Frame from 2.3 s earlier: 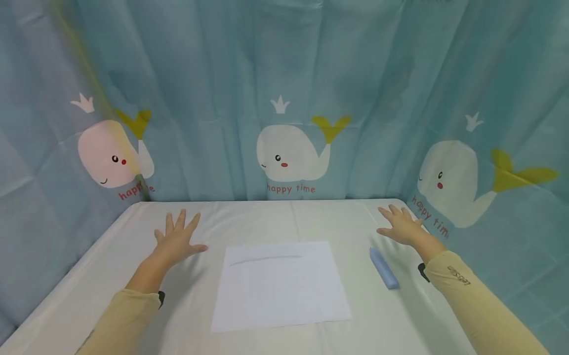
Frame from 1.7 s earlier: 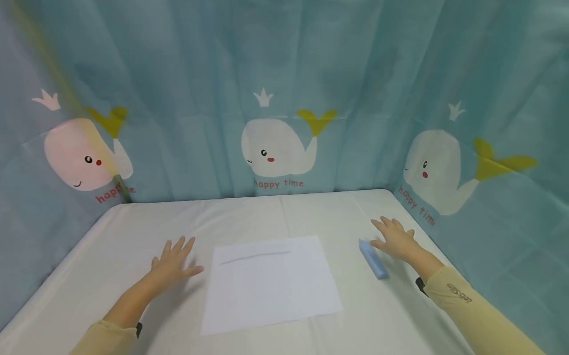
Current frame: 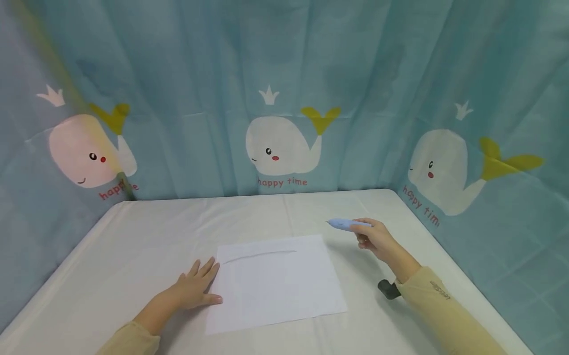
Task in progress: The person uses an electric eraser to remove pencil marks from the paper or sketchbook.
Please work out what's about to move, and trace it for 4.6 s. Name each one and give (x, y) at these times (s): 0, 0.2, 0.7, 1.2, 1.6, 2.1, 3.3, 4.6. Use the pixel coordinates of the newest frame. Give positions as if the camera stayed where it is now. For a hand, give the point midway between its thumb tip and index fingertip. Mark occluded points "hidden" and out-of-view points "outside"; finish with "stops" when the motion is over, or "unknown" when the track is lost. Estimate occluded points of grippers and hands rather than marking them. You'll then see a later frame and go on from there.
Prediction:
light blue electric eraser: (349, 225) (340, 218) (318, 226) (324, 220) (318, 225) (314, 232) stops
right hand: (345, 226) (341, 219) (324, 220) (324, 218) (317, 221) (302, 231) (300, 243) (299, 244)

